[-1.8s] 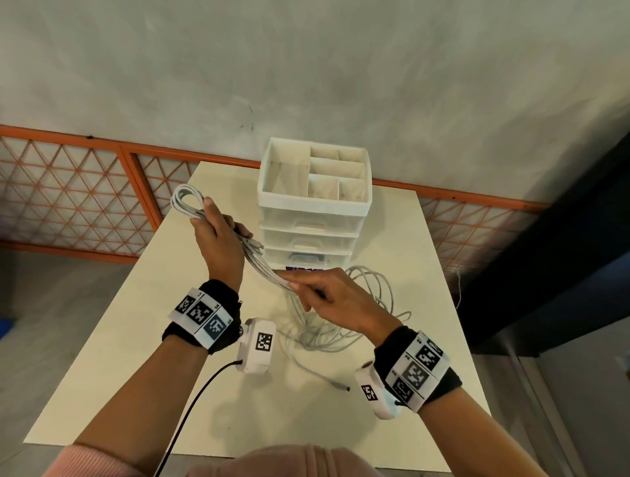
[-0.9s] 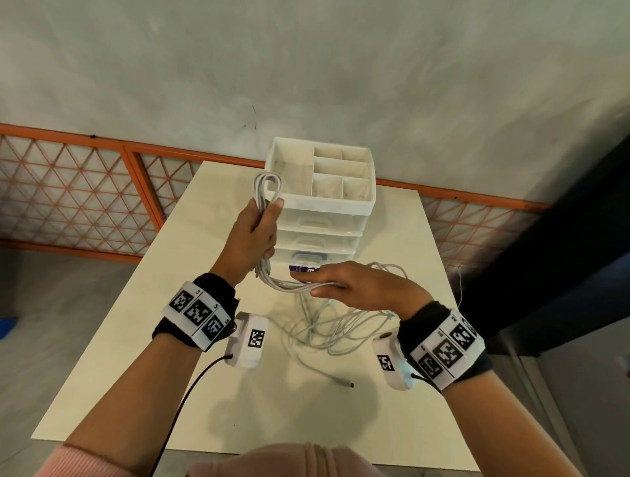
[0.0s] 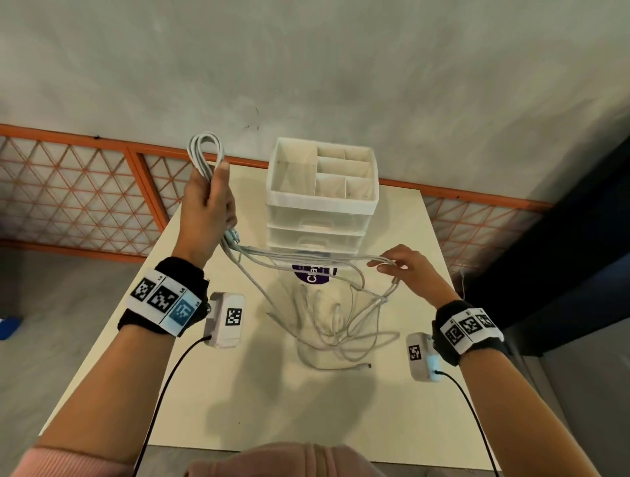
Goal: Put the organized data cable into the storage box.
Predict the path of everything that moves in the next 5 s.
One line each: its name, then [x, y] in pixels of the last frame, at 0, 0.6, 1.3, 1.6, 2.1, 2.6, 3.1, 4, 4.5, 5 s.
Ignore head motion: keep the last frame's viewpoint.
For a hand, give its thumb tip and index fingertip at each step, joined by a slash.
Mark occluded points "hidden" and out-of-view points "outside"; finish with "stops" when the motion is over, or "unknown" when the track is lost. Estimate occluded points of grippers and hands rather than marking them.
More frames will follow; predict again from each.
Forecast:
white data cable bundle: [254, 254] [264, 246] [253, 236] [255, 254] [293, 239] [301, 243] [322, 243] [300, 223] [309, 245] [302, 231]
left hand: [225, 163]/[220, 188] [262, 164]/[262, 187] [233, 171]/[236, 182] [253, 179]/[249, 198] [300, 202]/[299, 221] [322, 211]/[322, 234] [324, 224]/[339, 239] [305, 209]/[309, 233] [319, 217]/[335, 232] [310, 195]/[322, 223]
right hand: [377, 267]/[370, 263] [322, 268]/[317, 219] [300, 256]/[323, 274] [309, 246]/[316, 266] [298, 234]/[310, 219] [311, 244]/[332, 214] [327, 211]/[331, 213] [347, 219]/[333, 205] [321, 220]/[310, 200] [309, 236]/[333, 181]

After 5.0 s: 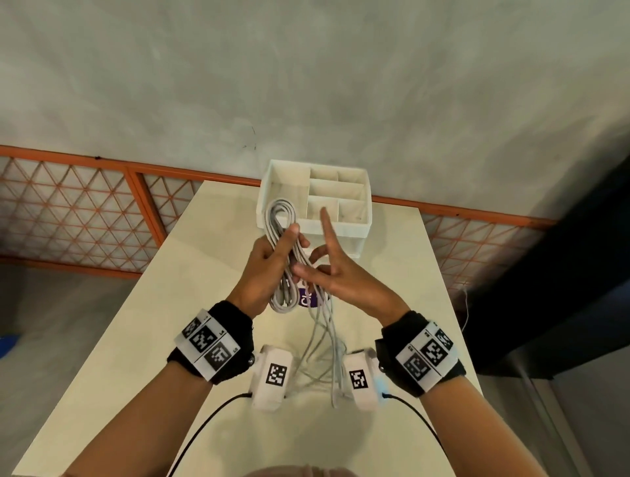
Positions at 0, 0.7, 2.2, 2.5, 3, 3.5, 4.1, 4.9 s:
white data cable bundle: [287, 260] [281, 245] [259, 251] [264, 249] [271, 252] [294, 258] [296, 272] [317, 295]
left hand: [296, 223]/[308, 251] [282, 206]/[297, 232] [232, 208]/[247, 225] [251, 200]/[262, 223] [282, 212]/[277, 238] [304, 226]/[322, 249] [320, 243]/[308, 276] [325, 243]/[331, 295]
right hand: [294, 266]/[321, 207] [316, 301]/[310, 274] [297, 295]/[279, 261] [302, 292]/[286, 281] [318, 281]/[329, 284] [299, 267]/[306, 245] [300, 271]/[326, 238] [306, 244]/[329, 221]

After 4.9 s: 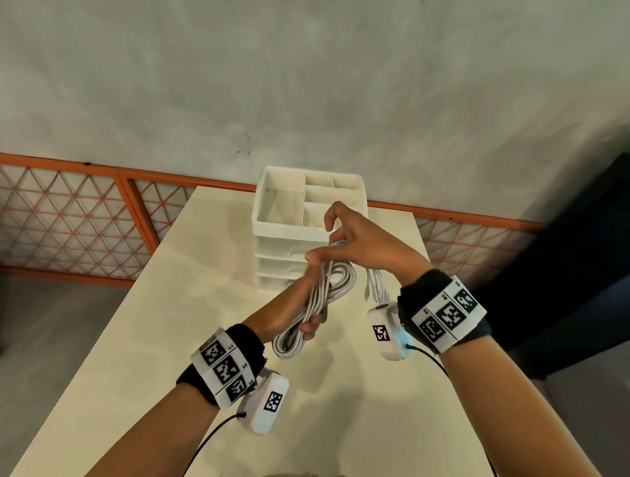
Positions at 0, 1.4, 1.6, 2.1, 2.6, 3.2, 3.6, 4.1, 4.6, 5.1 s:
white data cable bundle: [315, 305] [297, 280] [298, 278] [294, 272] [309, 278] [303, 287] [305, 306] [313, 308] [327, 316] [352, 315]
left hand: [324, 253]/[329, 304] [313, 255]/[331, 261] [313, 250]/[333, 251] [306, 247]/[323, 263] [325, 262]/[323, 261] [292, 228]/[296, 238] [286, 229]/[280, 260] [294, 238]/[286, 268] [313, 265]/[305, 281] [294, 260]/[306, 269]
right hand: [304, 254]/[326, 230] [315, 256]/[305, 253] [316, 263]/[305, 254] [300, 272]/[307, 244] [296, 304]/[297, 306] [287, 316]/[300, 315] [285, 320]/[298, 321] [292, 308]/[305, 322] [309, 307]/[322, 330] [340, 303]/[346, 326]

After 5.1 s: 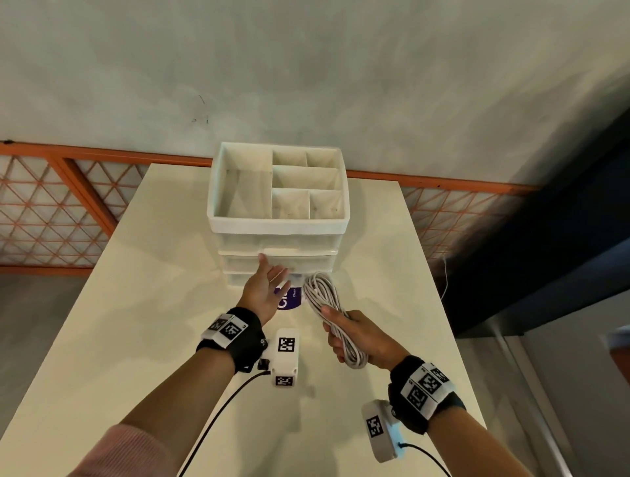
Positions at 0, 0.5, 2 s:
white data cable bundle: [335, 320] [300, 280] [289, 274]
translucent plastic drawer: [281, 264] [267, 307] [248, 293]
left hand: [266, 255]/[281, 264] [266, 298]/[285, 306] [263, 297]/[279, 307]
right hand: [320, 307]/[328, 332] [283, 277]/[298, 299] [273, 273]/[297, 242]

